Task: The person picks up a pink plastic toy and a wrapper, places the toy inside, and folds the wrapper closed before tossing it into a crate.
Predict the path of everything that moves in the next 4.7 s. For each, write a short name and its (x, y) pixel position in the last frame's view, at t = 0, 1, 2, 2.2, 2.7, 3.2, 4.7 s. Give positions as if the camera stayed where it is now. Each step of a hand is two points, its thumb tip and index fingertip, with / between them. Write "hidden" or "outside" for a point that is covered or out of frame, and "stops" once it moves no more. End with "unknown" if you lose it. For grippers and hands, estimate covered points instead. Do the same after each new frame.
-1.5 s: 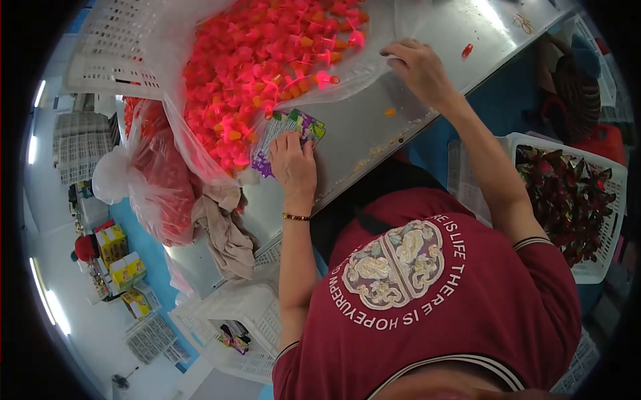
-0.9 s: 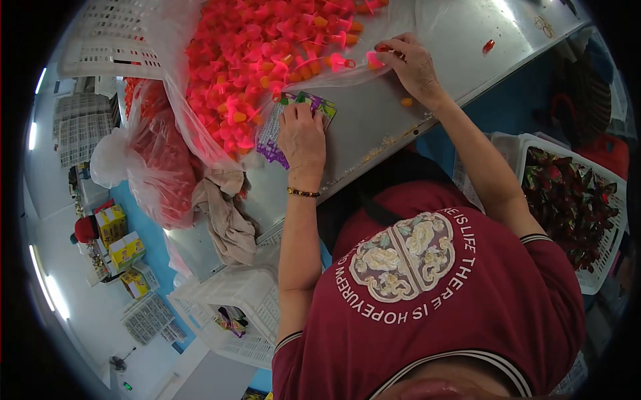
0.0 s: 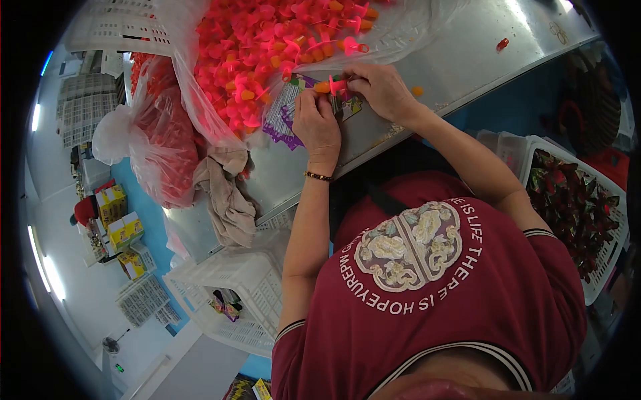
purple and green foil wrapper: (339, 104) (340, 102) (340, 98) (336, 99) (403, 52) (556, 119) hidden
purple and green foil wrapper: hidden hidden hidden hidden (322, 96) (322, 96) (335, 92)
left hand: (321, 96)/(319, 94) (322, 93)/(319, 96) (328, 90)/(327, 88) (321, 87)/(319, 85) (319, 117)/(282, 102) (331, 102)/(297, 80) (349, 97)/(344, 90)
right hand: (353, 81)/(346, 75) (355, 87)/(361, 84) (347, 93)/(349, 90) (339, 91)/(341, 87) (428, 75)/(420, 72) (569, 117)/(564, 115) (366, 49)/(369, 47)

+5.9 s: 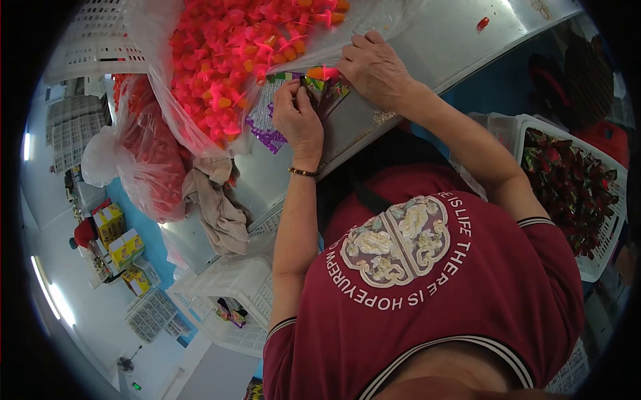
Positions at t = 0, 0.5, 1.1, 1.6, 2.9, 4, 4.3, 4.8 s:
purple and green foil wrapper: (314, 94) (323, 95) (317, 93) (312, 99) (553, 241) hidden hidden hidden
pink plastic toy with orange tip: hidden hidden hidden hidden hidden (321, 25) (337, 44) (327, 66)
left hand: (301, 88)/(298, 87) (303, 89)/(301, 87) (305, 91)/(303, 88) (286, 84)/(287, 80) (324, 99)/(309, 82) (322, 92)/(318, 87) (319, 90)/(316, 85) (322, 98)/(317, 91)
right hand: (348, 70)/(352, 69) (345, 68)/(347, 67) (329, 81)/(333, 81) (325, 81)/(328, 78) (570, 253)/(567, 256) (329, 29)/(326, 20) (340, 53)/(338, 42) (336, 65)/(315, 48)

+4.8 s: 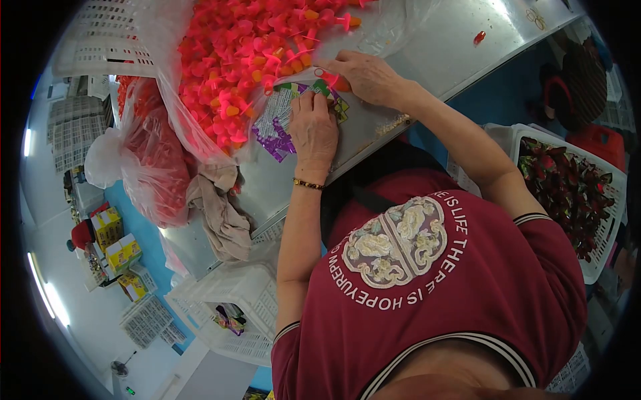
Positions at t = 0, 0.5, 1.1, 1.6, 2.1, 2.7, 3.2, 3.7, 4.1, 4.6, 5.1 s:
pink plastic toy with orange tip: (333, 79) (334, 76) (332, 96) (337, 103) hidden hidden hidden hidden hidden hidden hidden
purple and green foil wrapper: (322, 100) (319, 99) (318, 104) (323, 102) (326, 99) (322, 106) (347, 68) (541, 218) (561, 248) hidden hidden
left hand: (327, 110)/(322, 102) (319, 106)/(316, 107) (313, 107)/(311, 108) (311, 105)/(309, 103) (319, 107)/(318, 104) (306, 103)/(303, 102) (317, 114)/(310, 104) (320, 113)/(312, 100) (324, 110)/(316, 102) (323, 103)/(317, 98) (321, 97)/(317, 94)
right hand: (341, 78)/(321, 62) (355, 72)/(353, 69) (348, 102)/(356, 99) (355, 102)/(359, 101) (346, 101)/(352, 100) (325, 104)/(326, 100) (387, 38)/(380, 33) (599, 191)/(597, 192) (554, 253)/(552, 256) (552, 135)/(556, 135) (346, 31)/(347, 24)

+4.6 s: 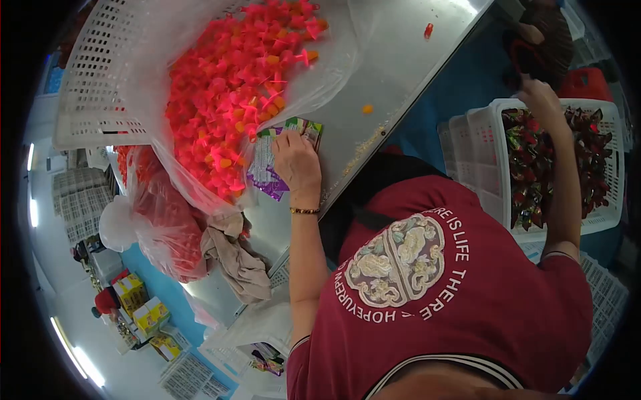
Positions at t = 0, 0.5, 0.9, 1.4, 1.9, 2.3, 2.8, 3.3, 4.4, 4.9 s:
pink plastic toy with orange tip: (306, 57) (302, 64) (317, 102) (306, 117) (310, 122) hidden hidden hidden hidden hidden
left hand: (302, 138)/(296, 135) (299, 133)/(295, 131) (298, 132)/(294, 132) (294, 136)/(292, 138) (296, 138)/(292, 137) (300, 138)/(297, 134) (298, 133)/(296, 130) (271, 133)/(270, 132) (309, 139)/(301, 136) (304, 139)/(298, 135)
right hand: (524, 96)/(529, 94) (307, 66)/(305, 60) (324, 96)/(320, 87) (318, 120)/(317, 113) (320, 117)/(316, 115) (320, 115)/(311, 113) (311, 123)/(295, 113) (309, 114)/(301, 107) (584, 204)/(584, 209) (514, 77)/(513, 59)

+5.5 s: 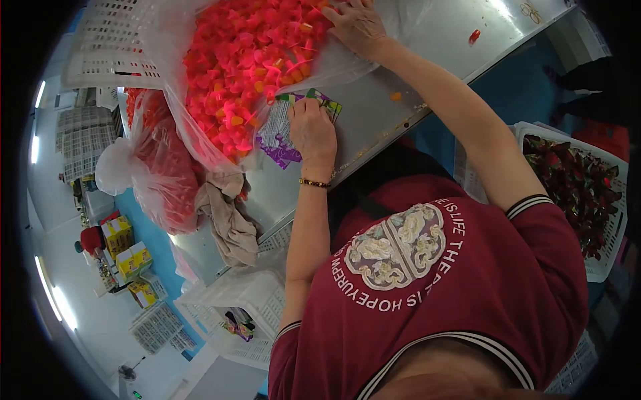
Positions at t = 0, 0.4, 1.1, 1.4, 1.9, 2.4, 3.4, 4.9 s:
pink plastic toy with orange tip: hidden hidden (347, 66) (323, 78) (313, 99) (322, 105) hidden hidden
purple and green foil wrapper: (317, 106) (319, 107) (318, 110) (319, 110) (317, 116) (320, 120) (317, 114) (343, 181)
left hand: (323, 110)/(318, 106) (320, 109)/(316, 106) (312, 115)/(308, 114) (314, 115)/(309, 114) (309, 115)/(305, 115) (308, 116)/(304, 115) (310, 119)/(308, 117) (267, 133)/(268, 121)
right hand: (341, 22)/(334, 12) (341, 39)/(341, 30) (352, 59)/(348, 44) (325, 66)/(322, 55) (336, 99)/(333, 90) (350, 105)/(344, 99) (328, 115)/(322, 107) (372, 149)/(364, 142)

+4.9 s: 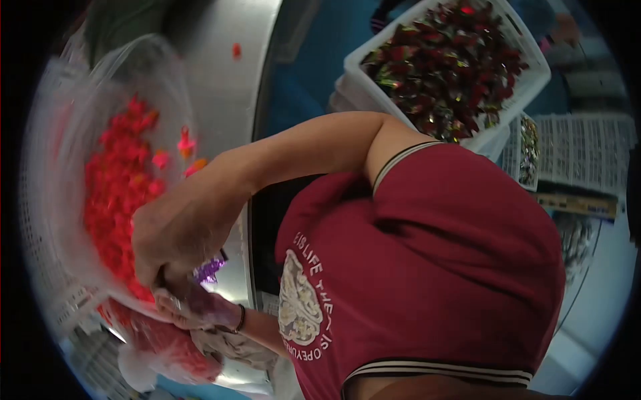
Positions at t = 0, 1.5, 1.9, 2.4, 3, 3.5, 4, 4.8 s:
pink plastic toy with orange tip: (186, 144) (186, 144) (179, 151) (194, 196) (175, 183) (189, 219) (192, 214) (195, 217)
pink plastic toy with orange tip: (195, 167) (195, 167) (195, 167) (195, 167) (174, 169) stops
left hand: (162, 287)/(158, 279) (202, 238)/(193, 234) (200, 229)/(190, 231) (195, 223)/(189, 225) (188, 225)/(184, 227) (184, 238)/(182, 239) stops
right hand: (181, 265)/(177, 263) (211, 102)/(204, 93) (182, 141)/(183, 134) (195, 182)/(190, 177) (188, 178)/(184, 174) (196, 213)/(196, 205) (201, 206)/(201, 200) (199, 205)/(198, 202)

